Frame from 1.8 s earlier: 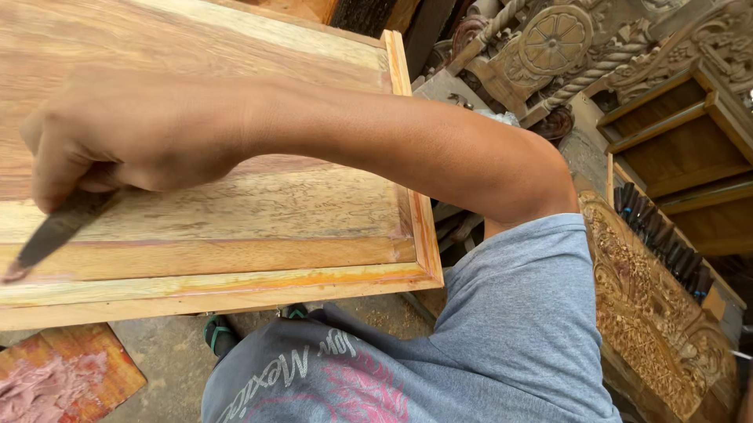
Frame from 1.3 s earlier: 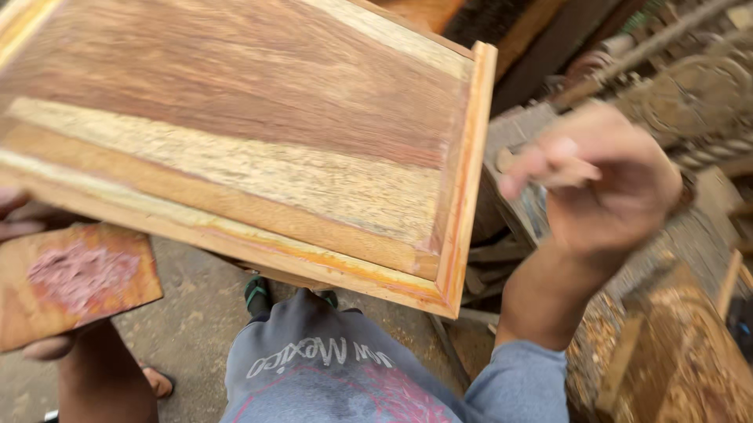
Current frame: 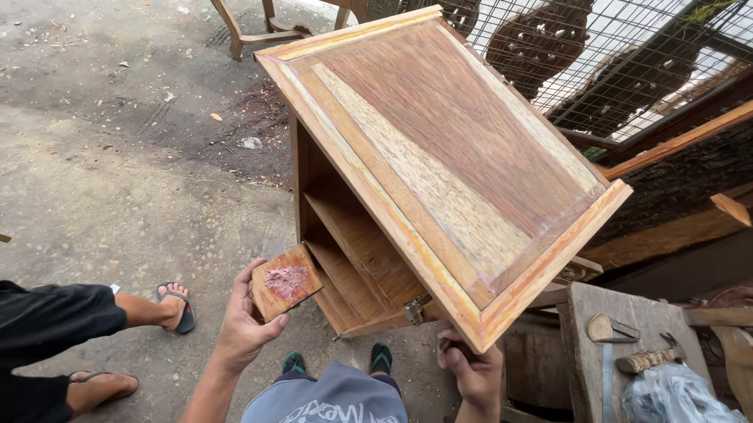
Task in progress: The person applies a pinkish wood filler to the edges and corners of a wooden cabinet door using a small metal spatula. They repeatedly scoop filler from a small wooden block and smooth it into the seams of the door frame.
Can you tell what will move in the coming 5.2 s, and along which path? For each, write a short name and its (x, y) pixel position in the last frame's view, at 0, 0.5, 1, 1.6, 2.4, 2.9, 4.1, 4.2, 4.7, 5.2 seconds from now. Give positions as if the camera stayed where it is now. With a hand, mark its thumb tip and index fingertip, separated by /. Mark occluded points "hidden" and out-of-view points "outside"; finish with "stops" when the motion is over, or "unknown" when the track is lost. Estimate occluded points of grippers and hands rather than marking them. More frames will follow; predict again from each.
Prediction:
small metal spatula: (448, 344) (448, 361) (406, 344) (351, 382) (579, 260) (417, 155) (354, 155) (357, 163) (375, 148) (374, 158)
wooden block with pink filler: (286, 282) (314, 300) (330, 330) (327, 367) (302, 315) (310, 192) (303, 204) (302, 204) (311, 201) (314, 202)
left hand: (289, 316)/(263, 258) (332, 333)/(279, 301) (353, 358)/(294, 336) (348, 387)/(300, 383) (321, 347)/(293, 314) (341, 238)/(269, 195) (314, 255)/(272, 189) (316, 257)/(273, 190) (318, 256)/(279, 188) (322, 256)/(282, 186)
right hand: (452, 353)/(449, 335) (461, 365)/(451, 349) (424, 352)/(416, 334) (372, 388)/(360, 378) (596, 270)/(604, 251) (439, 164)/(419, 149) (384, 155)/(359, 156) (392, 169)/(368, 171) (402, 149)/(383, 144) (410, 168)/(384, 168)

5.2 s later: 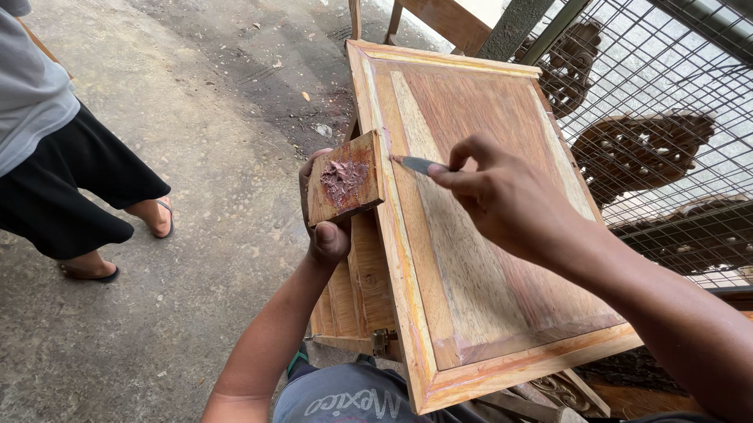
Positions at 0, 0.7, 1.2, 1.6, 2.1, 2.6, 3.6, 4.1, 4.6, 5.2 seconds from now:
small metal spatula: (419, 166) (405, 143) (414, 186) (404, 187) (428, 185) (412, 193) (404, 192) (400, 131) (405, 180) (407, 131)
right hand: (448, 191)/(423, 180) (437, 158)/(422, 147) (448, 206)/(420, 199) (444, 214)/(413, 194) (457, 207)/(438, 197) (449, 213)/(421, 200) (436, 231)/(415, 207) (431, 143)/(418, 133) (443, 192)/(426, 191) (433, 134)/(415, 123)

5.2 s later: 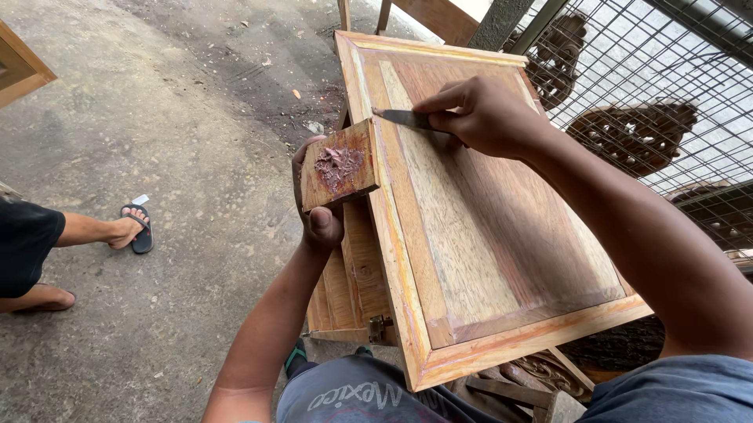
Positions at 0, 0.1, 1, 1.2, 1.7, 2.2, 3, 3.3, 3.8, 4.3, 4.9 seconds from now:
small metal spatula: (404, 118) (412, 137) (401, 108) (412, 120) (391, 111) (383, 106) (407, 127) (383, 126) (384, 136) (394, 84) (417, 192)
wooden block with pink filler: (339, 166) (340, 163) (333, 166) (333, 165) (325, 160) (327, 158) (327, 158) (323, 155) (325, 155) stops
left hand: (316, 214)/(317, 140) (317, 212)/(318, 138) (312, 214)/(314, 138) (310, 213)/(315, 139) (297, 204)/(309, 135) stops
right hand: (430, 120)/(412, 109) (443, 143)/(424, 136) (425, 115)/(406, 100) (434, 124)/(415, 116) (415, 116)/(402, 109) (399, 120)/(402, 129) (421, 145)/(400, 120) (420, 145)/(399, 134) (420, 148)/(396, 143) (420, 96)/(397, 81) (445, 181)/(420, 174)

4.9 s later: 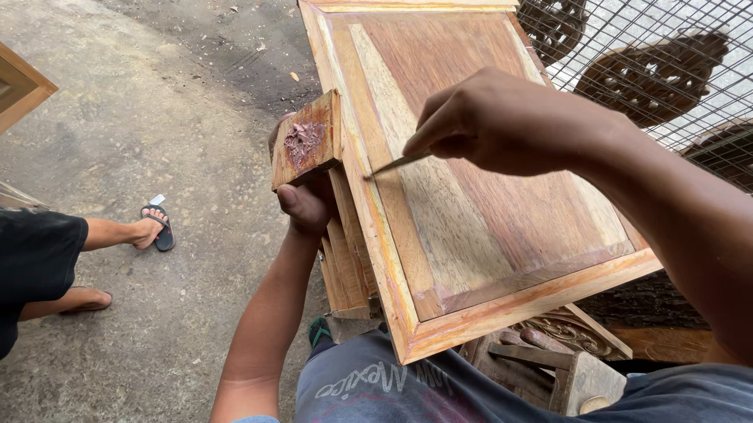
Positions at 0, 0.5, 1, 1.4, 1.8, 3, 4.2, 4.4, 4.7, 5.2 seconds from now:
small metal spatula: (398, 163) (344, 39) (336, 50) (353, 56) (355, 66) (430, 262) (476, 346) (424, 362) (299, 355) (279, 362)
wooden block with pink filler: (306, 140) (302, 148) (305, 152) (304, 150) (304, 151) (300, 135) (230, 321) (258, 311) (252, 334) (246, 343)
left hand: (277, 189)/(288, 117) (275, 199)/(284, 122) (278, 197)/(290, 125) (280, 195)/(289, 125) (277, 197)/(289, 124) (271, 185)/(293, 123) (232, 342)/(220, 324) (273, 336)/(235, 311) (268, 366)/(221, 329) (267, 372)/(220, 342)
right hand: (424, 148)/(399, 144) (373, 33)/(351, 26) (380, 46)/(347, 46) (388, 40)/(365, 48) (388, 63)/(362, 57) (464, 264)/(430, 252) (484, 346)/(480, 342) (440, 369)/(432, 358) (322, 373)/(309, 359) (298, 394)/(280, 378)

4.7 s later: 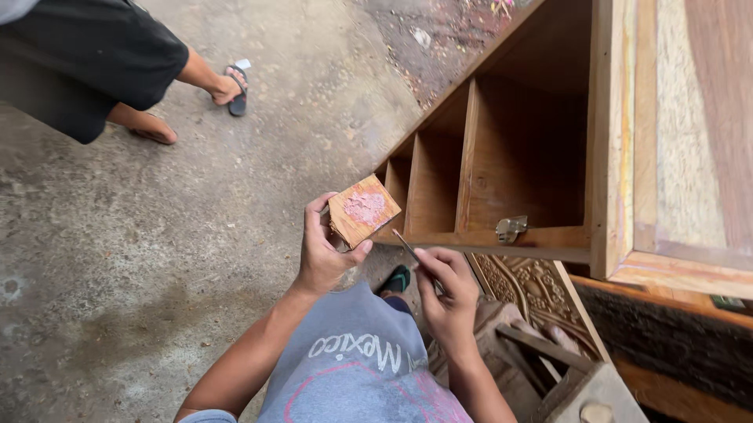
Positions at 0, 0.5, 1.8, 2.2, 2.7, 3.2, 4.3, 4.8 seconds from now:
small metal spatula: (407, 244) (382, 245) (396, 265) (379, 283) (394, 268) (431, 316) (685, 106) (639, 73)
wooden block with pink filler: (364, 210) (355, 217) (351, 237) (354, 237) (370, 248) (360, 215) (574, 19) (567, 30)
left hand: (368, 244)/(335, 195) (366, 250)/(329, 206) (357, 273)/(321, 219) (360, 273)/(326, 222) (373, 283)/(342, 232) (367, 249)/(337, 194) (564, 76)/outside (556, 83)/outside
right hand: (419, 270)/(419, 251) (386, 281)/(382, 257) (411, 288)/(415, 273) (397, 302)/(398, 285) (408, 295)/(411, 276) (439, 333)/(446, 318) (705, 137)/(690, 109) (661, 121)/(639, 96)

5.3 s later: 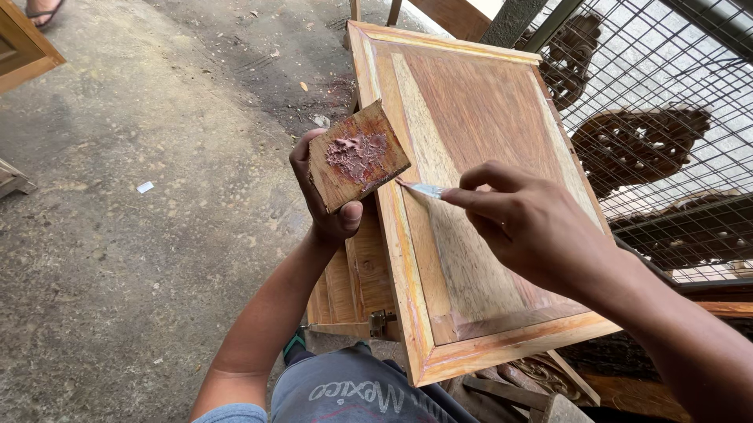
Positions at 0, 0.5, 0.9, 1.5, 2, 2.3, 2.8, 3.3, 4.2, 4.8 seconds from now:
small metal spatula: (427, 190) (424, 210) (440, 184) (425, 194) (431, 213) (431, 194) (428, 224) (449, 216) (452, 198) (432, 176)
right hand: (462, 213)/(437, 201) (466, 242)/(437, 226) (470, 210)/(446, 198) (462, 214)/(435, 200) (476, 237)/(445, 218) (477, 220)/(448, 203) (481, 256)/(435, 234) (489, 247)/(452, 223) (493, 231)/(466, 213) (467, 197)/(443, 186)

